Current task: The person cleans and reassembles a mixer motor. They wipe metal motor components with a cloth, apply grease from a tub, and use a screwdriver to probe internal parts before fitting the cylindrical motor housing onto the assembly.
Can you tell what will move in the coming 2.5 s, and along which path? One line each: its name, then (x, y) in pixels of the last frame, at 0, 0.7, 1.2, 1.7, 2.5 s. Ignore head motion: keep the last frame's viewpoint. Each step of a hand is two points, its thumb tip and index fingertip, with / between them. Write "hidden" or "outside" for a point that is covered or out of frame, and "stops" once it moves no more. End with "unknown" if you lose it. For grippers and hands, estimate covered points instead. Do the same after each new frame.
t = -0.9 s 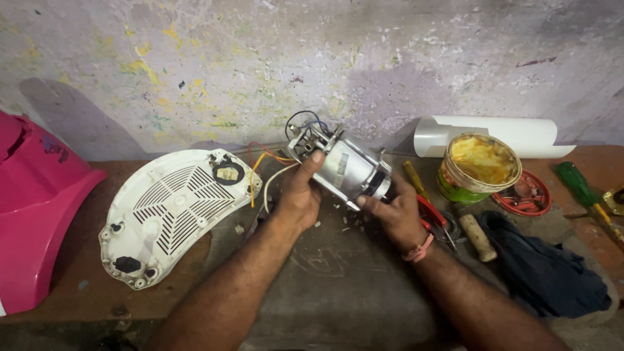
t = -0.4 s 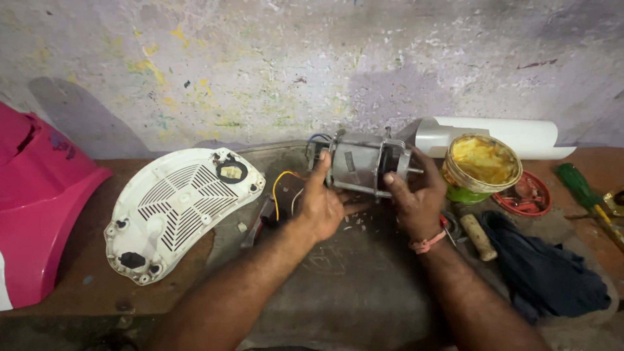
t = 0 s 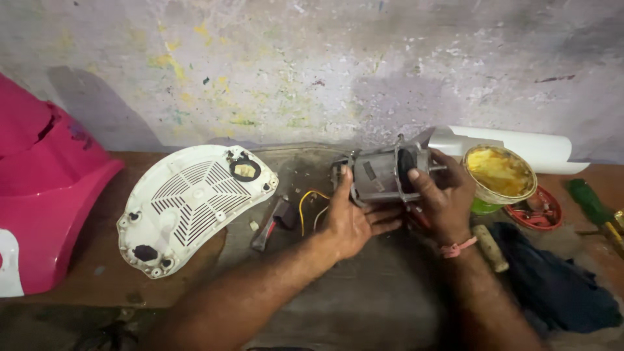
silver mixer motor with wires: (381, 175) (363, 160) (351, 158) (358, 154) (350, 155)
red-handled pliers: (417, 217) (417, 217) (417, 217) (406, 191) (427, 190)
left hand: (340, 169)/(389, 184) (332, 172)/(389, 190) (356, 133)/(334, 104) (354, 154)/(354, 122) (330, 140)/(335, 116)
right hand: (414, 173)/(425, 151) (353, 148)/(377, 117) (352, 130)/(368, 108) (398, 194)/(411, 179) (428, 176)/(418, 163)

